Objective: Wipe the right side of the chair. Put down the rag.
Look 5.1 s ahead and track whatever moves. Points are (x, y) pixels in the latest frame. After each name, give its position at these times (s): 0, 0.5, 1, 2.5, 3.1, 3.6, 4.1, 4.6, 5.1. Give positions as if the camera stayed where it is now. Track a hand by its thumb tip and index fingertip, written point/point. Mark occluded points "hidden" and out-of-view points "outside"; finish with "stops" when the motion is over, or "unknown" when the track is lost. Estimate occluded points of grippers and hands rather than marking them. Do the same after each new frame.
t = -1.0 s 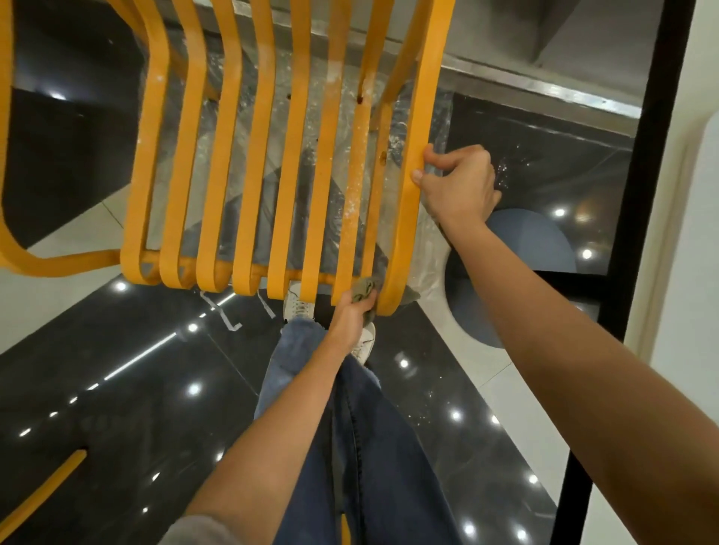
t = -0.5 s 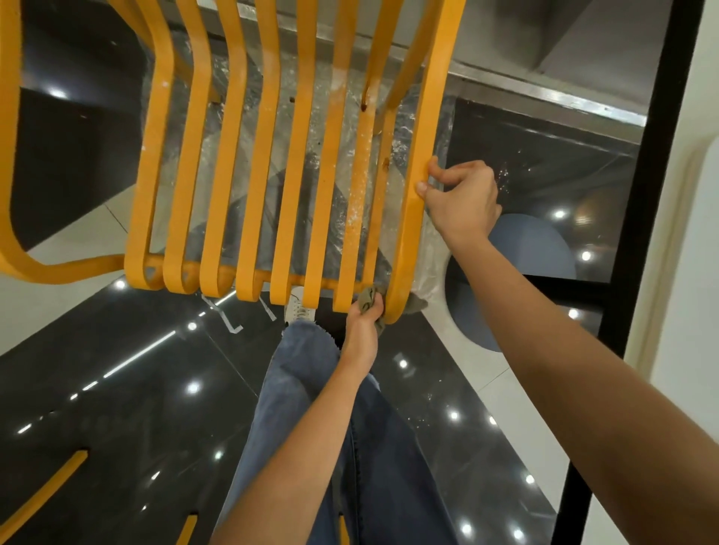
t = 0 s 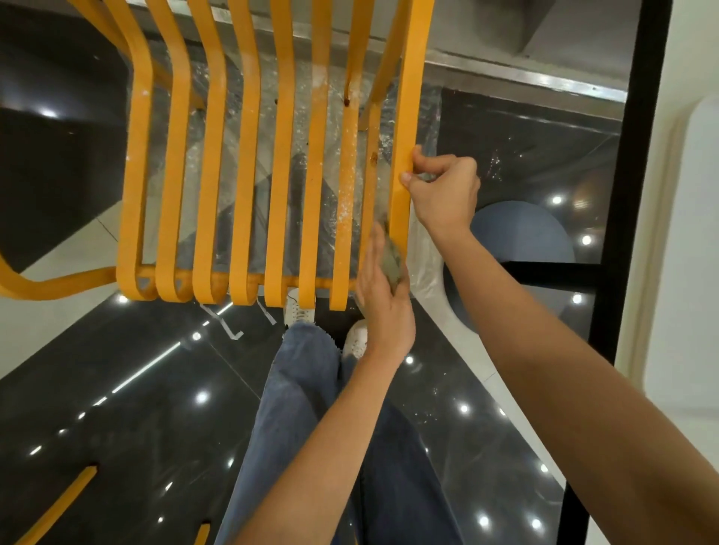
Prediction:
gray-green cloth rag: (390, 258) (397, 231) (395, 261) (403, 255) (437, 65) hidden hidden hidden hidden
left hand: (404, 273)/(376, 228) (414, 254)/(393, 212) (405, 313)/(374, 226) (391, 177)/(391, 180) (399, 68)/(405, 24) unknown
right hand: (402, 173)/(412, 160) (456, 273)/(442, 263) (412, 269)/(421, 249) (406, 244)/(397, 260) (453, 41)/outside unknown

